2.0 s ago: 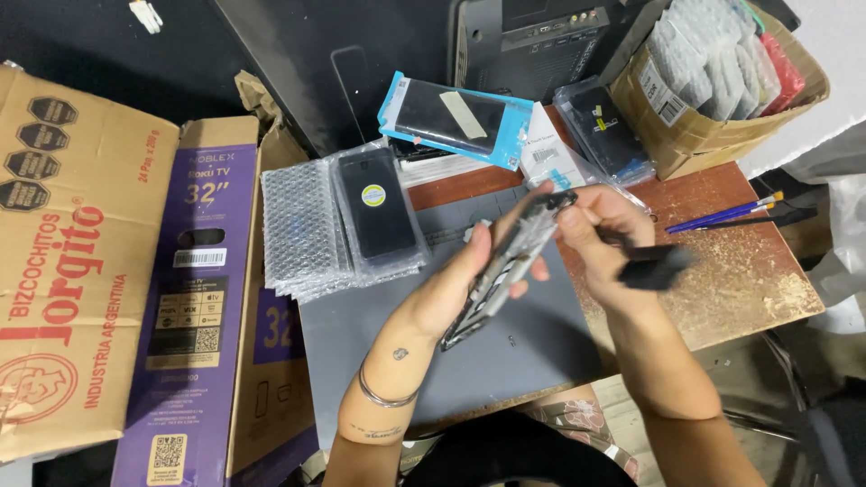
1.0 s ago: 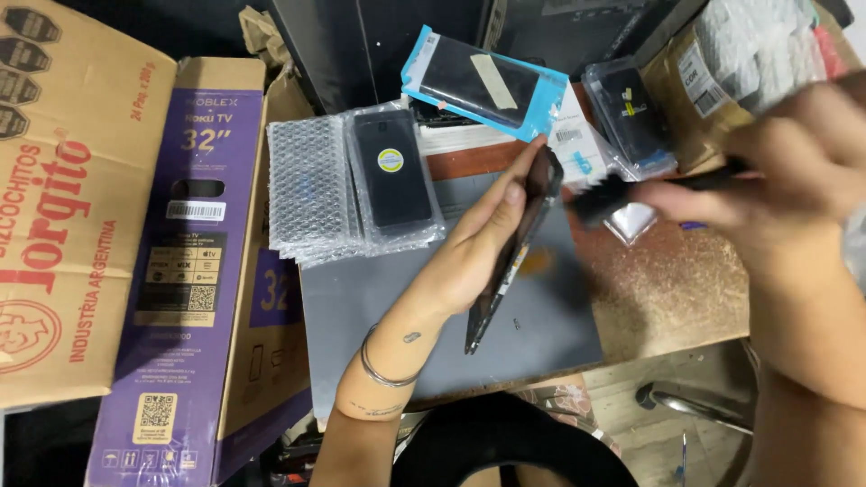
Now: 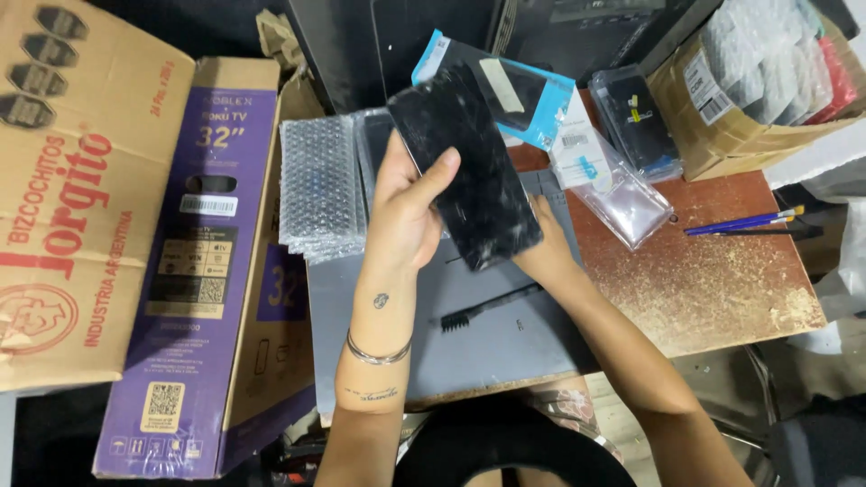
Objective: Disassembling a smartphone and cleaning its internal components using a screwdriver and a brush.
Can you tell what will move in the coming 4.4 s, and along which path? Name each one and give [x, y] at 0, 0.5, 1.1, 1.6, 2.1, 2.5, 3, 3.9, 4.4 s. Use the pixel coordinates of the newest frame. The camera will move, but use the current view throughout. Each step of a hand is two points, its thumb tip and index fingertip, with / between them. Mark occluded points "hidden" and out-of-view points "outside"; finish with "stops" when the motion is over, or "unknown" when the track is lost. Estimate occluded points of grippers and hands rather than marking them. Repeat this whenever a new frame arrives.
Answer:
cracked black phone screen: [464, 166] [471, 175] [527, 201] [542, 203] [397, 165] [429, 153] [458, 152] [509, 154] [618, 228]
white cotton wad: hidden [568, 184] [536, 173] [551, 178] [504, 259] stops
clear plastic sleeve: [612, 187] [612, 187] [612, 187] [612, 187] [612, 187] [606, 176] [587, 216] [552, 234] [622, 228]
left hand: [451, 149]/[436, 98] [444, 140]/[447, 99] [507, 162]/[529, 131] [516, 183]/[537, 165] [315, 178]/[341, 160] [356, 149]/[351, 103] [388, 160]/[382, 113] [458, 173]/[434, 127] [612, 234]/[621, 214]
right hand: [498, 228]/[506, 213] [552, 202]/[584, 176] [526, 187]/[530, 176] [548, 187]/[559, 180] [576, 216]/[610, 179] [593, 234]/[649, 178] [583, 266]/[608, 212] [537, 284]/[574, 225] [562, 255]/[612, 229]

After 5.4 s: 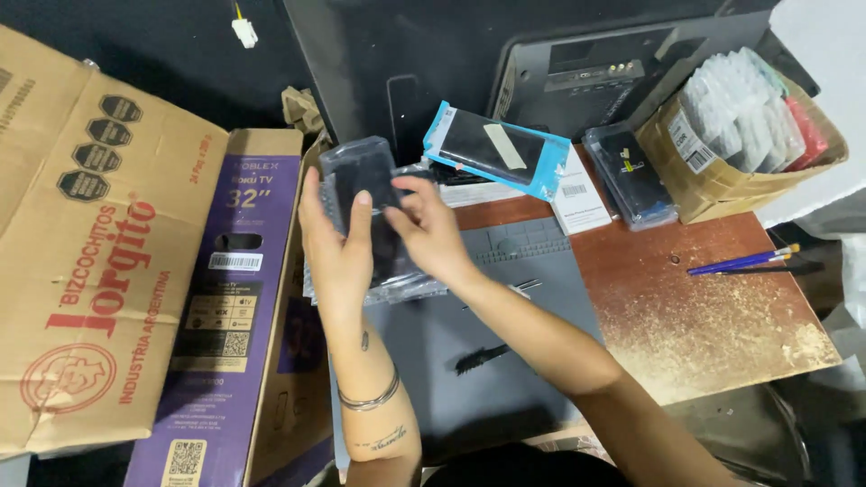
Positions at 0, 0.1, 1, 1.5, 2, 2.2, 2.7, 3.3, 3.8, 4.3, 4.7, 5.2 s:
cracked black phone screen: [368, 210] [354, 211] [370, 253] stops
clear plastic sleeve: [368, 210] [354, 211] [370, 253] stops
phone frame with orange flex cable: hidden hidden hidden [648, 170] [594, 315] [531, 316] [506, 291] [487, 248] [446, 214] [435, 242] [454, 249] [427, 255]
clear bag with yellow sticker and blue tape: hidden hidden hidden [657, 173] [636, 317] [709, 262] [624, 237] [527, 208] stops
bagged black replacement screen with yellow logo: [631, 173] [631, 173] [626, 178] [624, 190] stops
left hand: [363, 198]/[311, 172] [359, 197]/[313, 182] [433, 211]/[417, 184] [558, 275]/[571, 265] [514, 318]/[539, 307] [479, 343]/[483, 333] [433, 313]/[447, 291] [511, 264]/[475, 206] [474, 230]/[450, 195] [465, 259]/[424, 213] [482, 272]/[446, 223] [464, 282]/[401, 227]
right hand: [393, 214]/[398, 185] [370, 216]/[375, 191] [658, 207]/[666, 200] [691, 188]/[700, 190] [673, 243]/[675, 244] [749, 177]/[776, 177] [616, 259]/[626, 212] [599, 308]/[604, 257] [513, 347]/[504, 335] [542, 315]/[563, 306] [583, 291]/[593, 281] [509, 313]/[498, 304]

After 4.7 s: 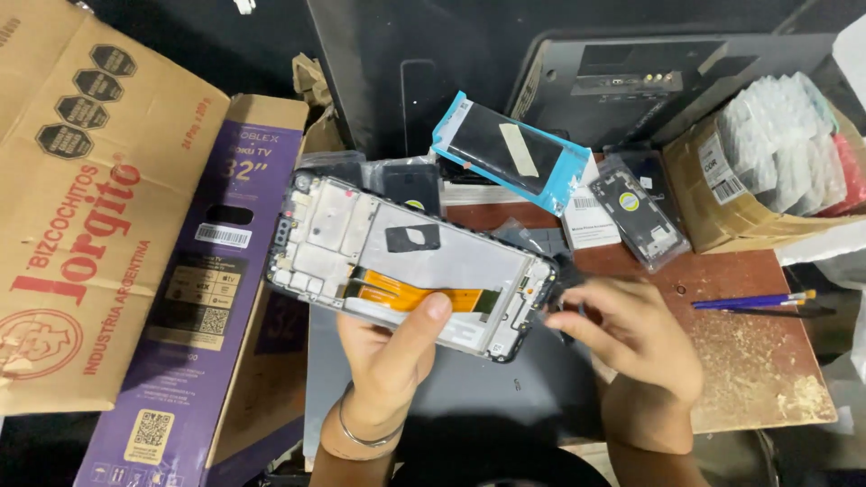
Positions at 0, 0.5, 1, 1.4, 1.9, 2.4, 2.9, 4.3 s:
phone frame with orange flex cable: [413, 266] [384, 268] [389, 253] [427, 253] [489, 259] [489, 249] [460, 231] [454, 237]
metal tweezers: hidden hidden hidden [655, 291] [663, 369] [654, 386] [656, 374] [647, 376]
left hand: [439, 297]/[409, 236] [420, 303]/[359, 233] [421, 283]/[381, 209] [428, 273]/[431, 218] [473, 265]/[484, 220] [478, 259]/[487, 221] [470, 251]/[457, 200] [466, 260]/[445, 203]
right hand: [557, 321]/[571, 312] [484, 325]/[475, 313] [477, 281]/[465, 266] [675, 311]/[711, 290] [768, 434]/[722, 402] [728, 430]/[724, 415] [737, 421]/[723, 393] [745, 442]/[726, 381]

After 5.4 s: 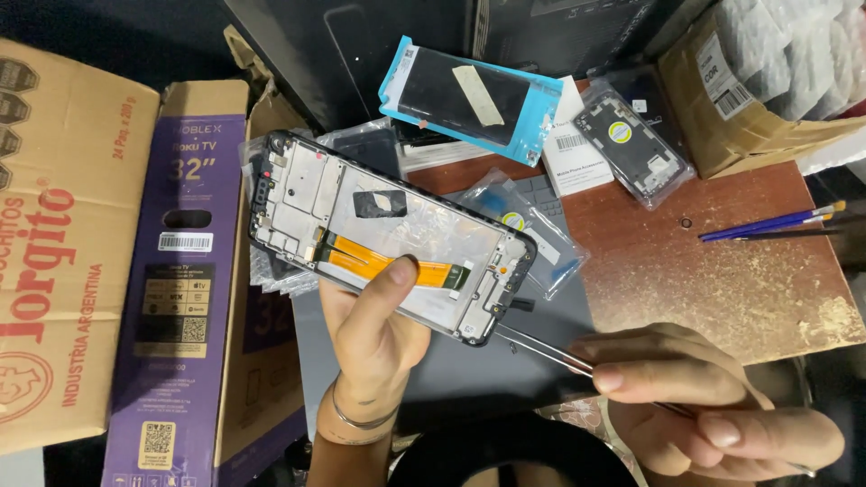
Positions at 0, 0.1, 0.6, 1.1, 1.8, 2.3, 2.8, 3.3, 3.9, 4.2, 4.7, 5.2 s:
phone frame with orange flex cable: [392, 238] [392, 238] [393, 243] [400, 256] [349, 320] [352, 291] [364, 292] [368, 308] [331, 318] [336, 312] [349, 306] [330, 309]
metal tweezers: [636, 388] [635, 395] [641, 391] [653, 399] [610, 306] [647, 395] [643, 422] [654, 342] [651, 414] [640, 420] [636, 412] [631, 425]
left hand: [402, 263]/[364, 188] [403, 263]/[363, 187] [404, 269]/[363, 192] [401, 284]/[364, 206] [389, 344]/[291, 273] [373, 319]/[297, 226] [378, 321]/[303, 220] [403, 334]/[311, 256] [375, 333]/[253, 269] [376, 331]/[266, 261] [386, 327]/[289, 256] [378, 326]/[266, 258]
right hand: [706, 449]/[719, 436] [705, 451]/[715, 437] [709, 450]/[724, 430] [727, 415]/[734, 423] [643, 251]/[653, 252] [659, 416]/[708, 406] [627, 432]/[695, 447] [654, 346]/[695, 343] [670, 416]/[720, 440] [645, 424]/[705, 448] [642, 408]/[700, 448] [648, 440]/[696, 455]

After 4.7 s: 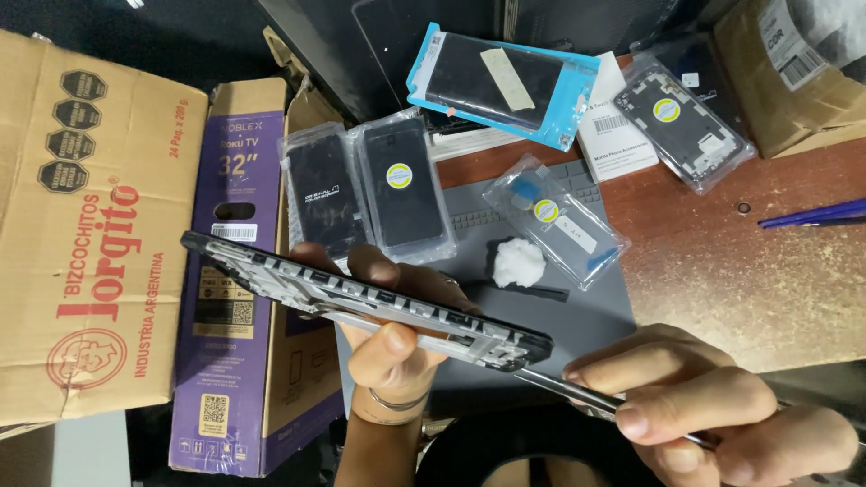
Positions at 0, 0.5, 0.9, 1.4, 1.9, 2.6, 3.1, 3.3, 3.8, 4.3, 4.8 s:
phone frame with orange flex cable: [368, 303] [350, 305] [371, 306] [386, 305] [401, 291] [399, 280] [430, 257] [430, 257] [422, 254] [424, 253] [430, 251]
metal tweezers: [663, 423] [660, 436] [655, 434] [656, 430] [682, 418] [670, 426] [670, 419] stops
left hand: [405, 324]/[310, 254] [398, 323]/[289, 256] [410, 326]/[310, 257] [417, 326]/[330, 256] [427, 316]/[341, 238] [414, 308]/[352, 218] [431, 282]/[396, 208] [431, 283]/[400, 212] [429, 280]/[392, 203] [429, 280]/[390, 203] [432, 278]/[403, 206]
right hand: [671, 419]/[734, 469] [679, 453]/[733, 474] [664, 455]/[720, 472] [666, 445]/[710, 472] [761, 470]/[761, 481] [689, 427]/[744, 474] [704, 437]/[748, 476] [710, 438]/[752, 475] [695, 408]/[740, 452] [692, 432]/[732, 478] [694, 430]/[743, 479]

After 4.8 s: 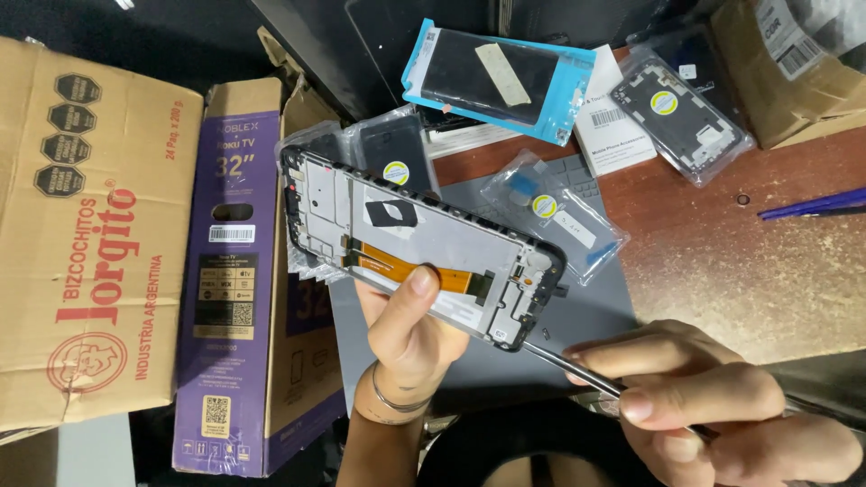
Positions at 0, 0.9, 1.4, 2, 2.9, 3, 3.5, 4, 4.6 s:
phone frame with orange flex cable: [422, 248] [425, 252] [425, 252] [422, 250] [394, 271] [405, 258] [418, 255] [402, 264] [375, 367]
metal tweezers: [656, 409] [658, 413] [654, 409] [657, 405] [643, 399] [650, 409] [645, 407] [690, 358] [651, 244]
left hand: [424, 274]/[394, 203] [424, 278]/[389, 199] [425, 277]/[383, 198] [424, 275]/[385, 198] [418, 292]/[363, 219] [419, 282]/[371, 207] [423, 279]/[380, 199] [422, 285]/[371, 210] [433, 348]/[305, 367]
right hand: [684, 420]/[732, 468] [701, 441]/[731, 468] [689, 429]/[732, 466] [687, 409]/[736, 452] [656, 412]/[668, 415] [672, 419]/[729, 455] [696, 452]/[704, 470] [777, 384]/[721, 385] [655, 236]/[679, 226]

